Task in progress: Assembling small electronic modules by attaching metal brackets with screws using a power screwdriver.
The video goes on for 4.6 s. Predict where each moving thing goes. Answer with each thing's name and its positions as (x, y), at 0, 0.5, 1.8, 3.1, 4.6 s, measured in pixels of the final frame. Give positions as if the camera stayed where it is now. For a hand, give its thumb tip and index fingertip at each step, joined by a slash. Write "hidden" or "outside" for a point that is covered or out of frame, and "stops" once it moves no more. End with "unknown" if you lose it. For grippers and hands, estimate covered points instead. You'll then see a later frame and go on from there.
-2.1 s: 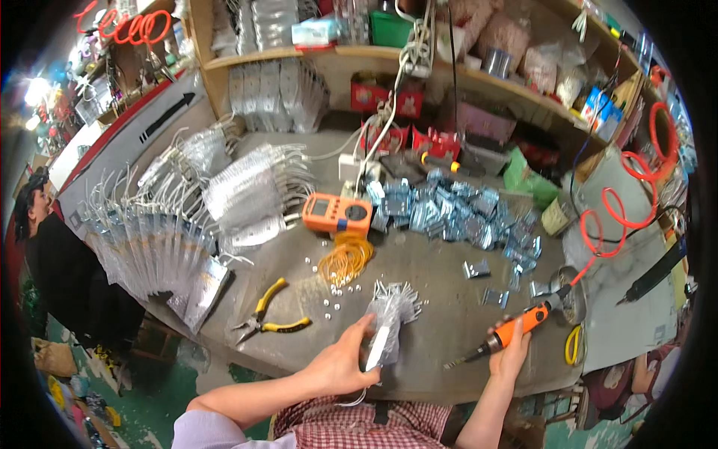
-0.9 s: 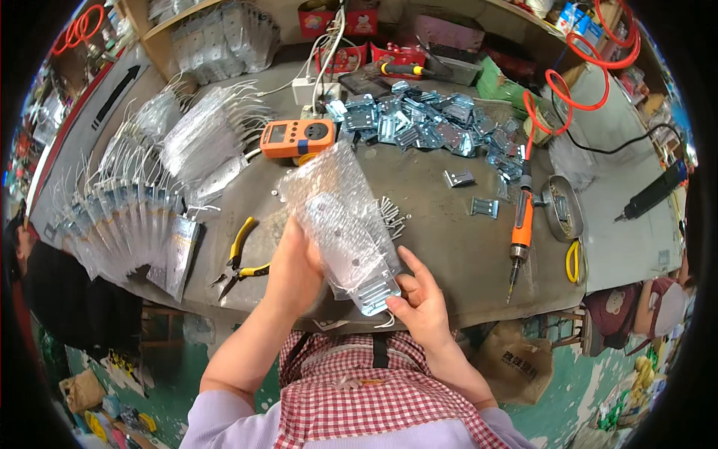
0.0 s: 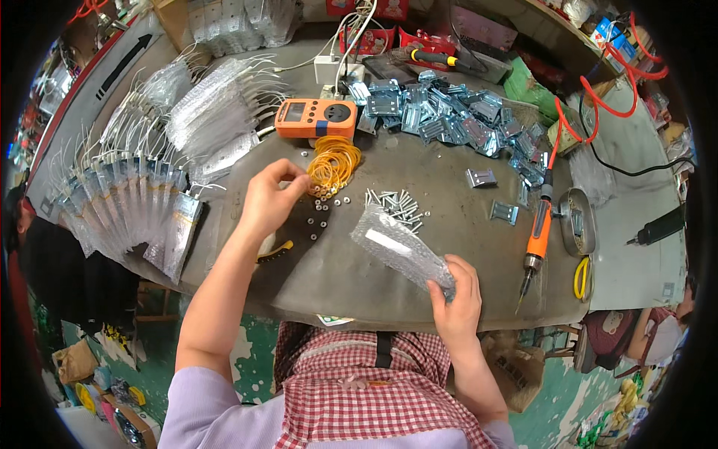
bubble-wrapped wired module: (404, 249) (359, 230) hidden (180, 207) (191, 224)
blue metal bracket: (480, 177) (480, 177) (480, 177) (441, 229) (438, 244)
yellow rubber band: (312, 183) hidden (368, 302) (179, 194) hidden
left hand: (305, 179)/(303, 182) (359, 237)/(365, 212) (389, 313)/(393, 230) (192, 241)/(166, 222) (357, 272)/(371, 253)
right hand: (430, 285)/(449, 265) (398, 268)/(383, 236) (379, 314)/(377, 289) (450, 248)/(451, 241) (440, 244)/(452, 237)

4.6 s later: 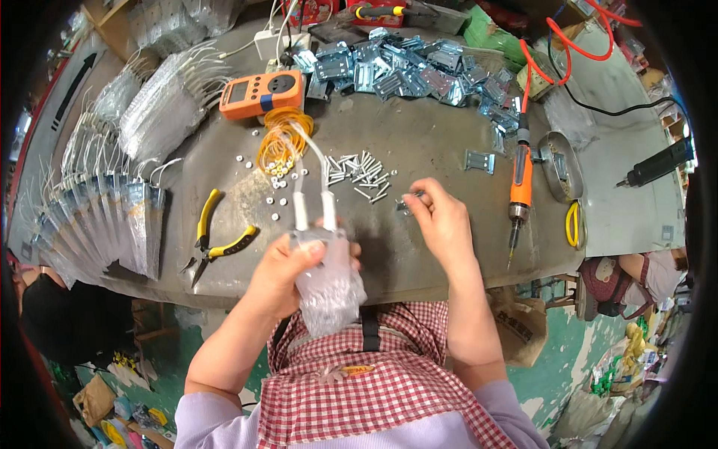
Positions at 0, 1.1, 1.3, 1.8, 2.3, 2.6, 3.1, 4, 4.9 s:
bubble-wrapped wired module: (325, 275) (346, 321) (346, 328) (305, 274) (320, 293) (314, 274) (337, 282) (451, 205) (363, 281)
blue metal bracket: (409, 203) (352, 265) (340, 277) (290, 234) (318, 252) (304, 232) (336, 234) hidden hidden
blue metal bracket: hidden hidden hidden hidden hidden hidden hidden (377, 67) (330, 230)
silver screw: hidden hidden hidden (334, 223) (343, 259) hidden hidden hidden hidden
left hand: (320, 247)/(337, 223) (357, 297)/(372, 280) (350, 291)/(372, 287) (285, 245)/(316, 243) (313, 274)/(334, 261) (300, 244)/(319, 235) (338, 257)/(346, 238) (369, 92)/(381, 82) (324, 236)/(340, 189)
right hand: (413, 203)/(426, 194) (365, 255)/(374, 249) (352, 274)/(357, 267) (357, 225)/(346, 213) (341, 267)/(357, 243) (381, 206)/(377, 195) (347, 252)/(349, 240) (461, 196)/(460, 152) (371, 292)/(354, 233)

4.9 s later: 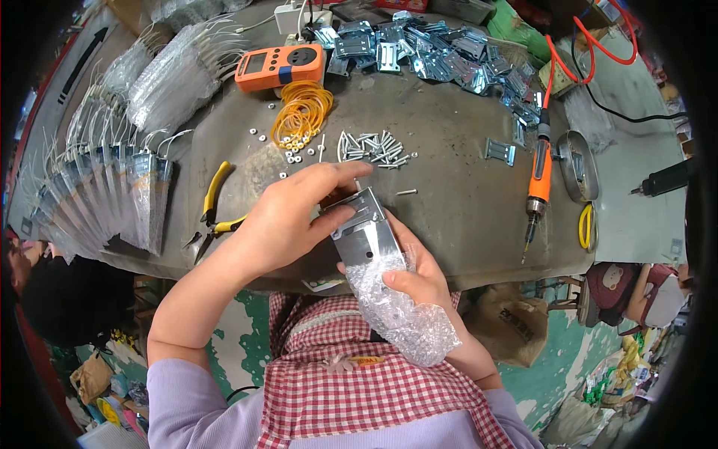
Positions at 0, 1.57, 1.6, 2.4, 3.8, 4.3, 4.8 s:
orange power screwdriver: (540, 172) (502, 233) (501, 231) (495, 233) (489, 235) (490, 237) (487, 231)
bubble-wrapped wired module: (379, 264) (365, 282) stops
blue metal bracket: (348, 208) (357, 240) stops
left hand: (341, 215)/(362, 165) (368, 266)/(351, 263) (368, 266)/(351, 263) (350, 259)/(338, 243) (336, 254)/(340, 244) (342, 258)/(346, 248) (367, 274)/(345, 257)
right hand: (387, 277)/(372, 213) (520, 240)/(510, 208) (518, 240)/(508, 208) (509, 244)/(498, 212) (506, 240)/(493, 210) (504, 240)/(493, 214) (498, 235)/(485, 205)

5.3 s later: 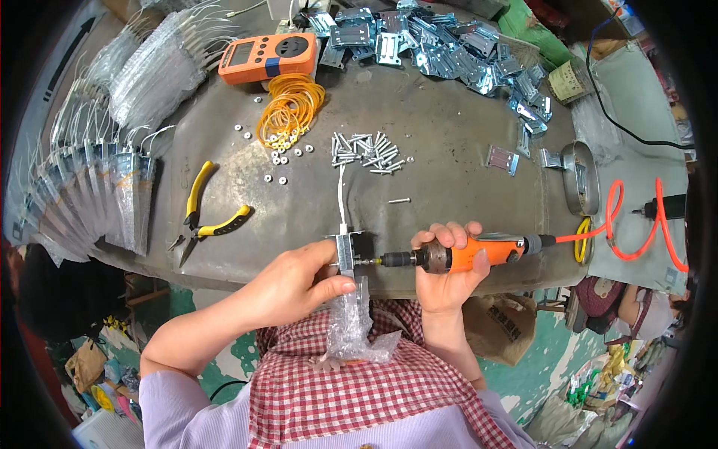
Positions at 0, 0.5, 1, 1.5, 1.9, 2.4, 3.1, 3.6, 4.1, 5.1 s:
orange power screwdriver: (477, 254) (475, 256) (472, 265) (491, 263) (481, 260) (480, 260) (481, 261) (483, 267) (480, 264) (495, 235)
bubble-wrapped wired module: (349, 294) (335, 291) (335, 288) (362, 220) (355, 220) stops
blue metal bracket: (352, 248) (336, 246) (339, 244) (368, 269) (361, 272) (361, 272) (358, 273) (355, 274) (351, 275) (369, 279)
blue metal bracket: (338, 249) (342, 256) (347, 263) (352, 271) (344, 271) (344, 271) (340, 272) (338, 273) hidden hidden
silver screw: hidden hidden hidden (373, 257) (368, 258) (368, 258) (365, 257) (363, 258) (358, 260) hidden
left hand: (355, 288)/(331, 269) (334, 286)/(311, 275) (340, 289)/(319, 265) (333, 271)/(334, 259) (276, 195)/(282, 186) (271, 198)/(285, 181) (329, 266)/(331, 257) (325, 263)/(329, 257) (343, 268)/(331, 252) (347, 268)/(331, 263)
right hand: (486, 258)/(479, 227) (487, 258)/(479, 224) (479, 272)/(475, 228) (508, 268)/(500, 230) (497, 261)/(486, 227) (497, 261)/(486, 227) (498, 261)/(485, 226) (495, 267)/(485, 233) (495, 265)/(481, 228) (519, 224)/(495, 195)

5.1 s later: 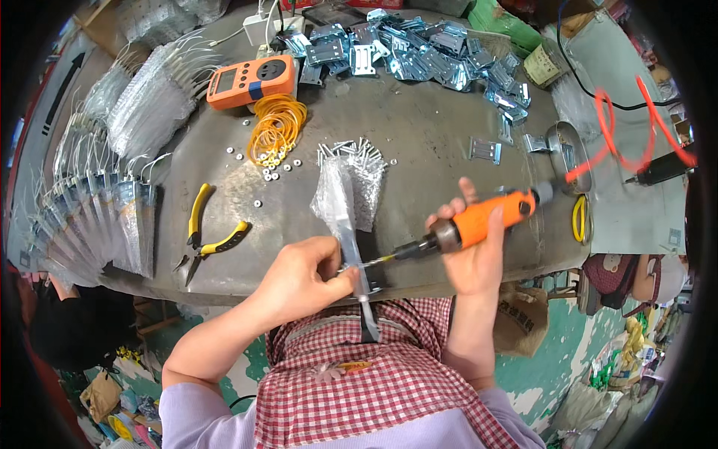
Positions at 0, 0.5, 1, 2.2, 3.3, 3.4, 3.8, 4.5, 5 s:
orange power screwdriver: (482, 220) (522, 179) (532, 178) stops
bubble-wrapped wired module: (346, 224) (374, 225) (353, 225) (341, 195) (381, 208) (368, 172) (331, 210) (329, 301) (237, 217)
blue metal bracket: (367, 281) (393, 265) (366, 277) (373, 274) hidden hidden hidden hidden hidden
yellow rubber band: hidden hidden hidden hidden (264, 159) (271, 168) (304, 205) (381, 287) (223, 224)
left hand: (344, 271)/(328, 268) (372, 255)/(371, 209) (353, 251)/(345, 216) (336, 224)/(326, 199) (272, 163)/(266, 163) (304, 206)/(304, 194) (253, 258)/(279, 177) (263, 297)/(352, 263) (252, 241)/(220, 186)
right hand: (507, 207)/(479, 183) (530, 178)/(522, 166) (361, 283)/(385, 241) (361, 288)/(387, 201) (413, 237)/(420, 206) (397, 214)/(401, 183) (365, 219)/(368, 196) (396, 294)/(387, 270) (406, 167)/(401, 140)

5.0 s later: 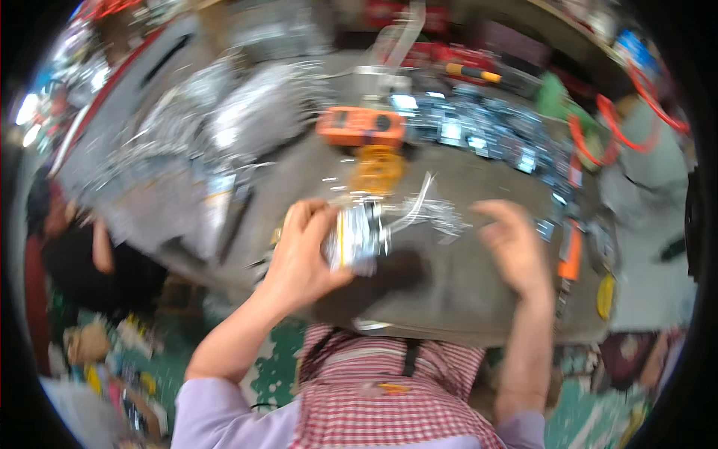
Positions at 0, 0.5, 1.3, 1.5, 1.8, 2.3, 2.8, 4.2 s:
bubble-wrapped wired module: (348, 238) (213, 203) (224, 205) stops
bubble-wrapped wired module: hidden hidden (266, 110) (263, 97) (282, 114) (355, 299) (407, 355) (391, 318)
blue metal bracket: hidden hidden (508, 282) (507, 279) (507, 279) (507, 279) (434, 305) (405, 276)
yellow rubber band: (340, 239) (211, 197) hidden hidden hidden (246, 191) stops
left hand: (342, 262)/(332, 208) (233, 228)/(193, 209) (273, 93)/(260, 76) (261, 90)/(247, 83) (289, 144)/(266, 122) (370, 317)/(388, 255) (421, 333)/(434, 332) (387, 289)/(403, 283)
right hand: (481, 234)/(481, 211) (540, 248)/(541, 233) (515, 284)/(514, 270) (517, 278)/(524, 262) (489, 294)/(495, 278) (388, 313)/(382, 289) (442, 304)/(453, 297) (415, 289)/(423, 271)

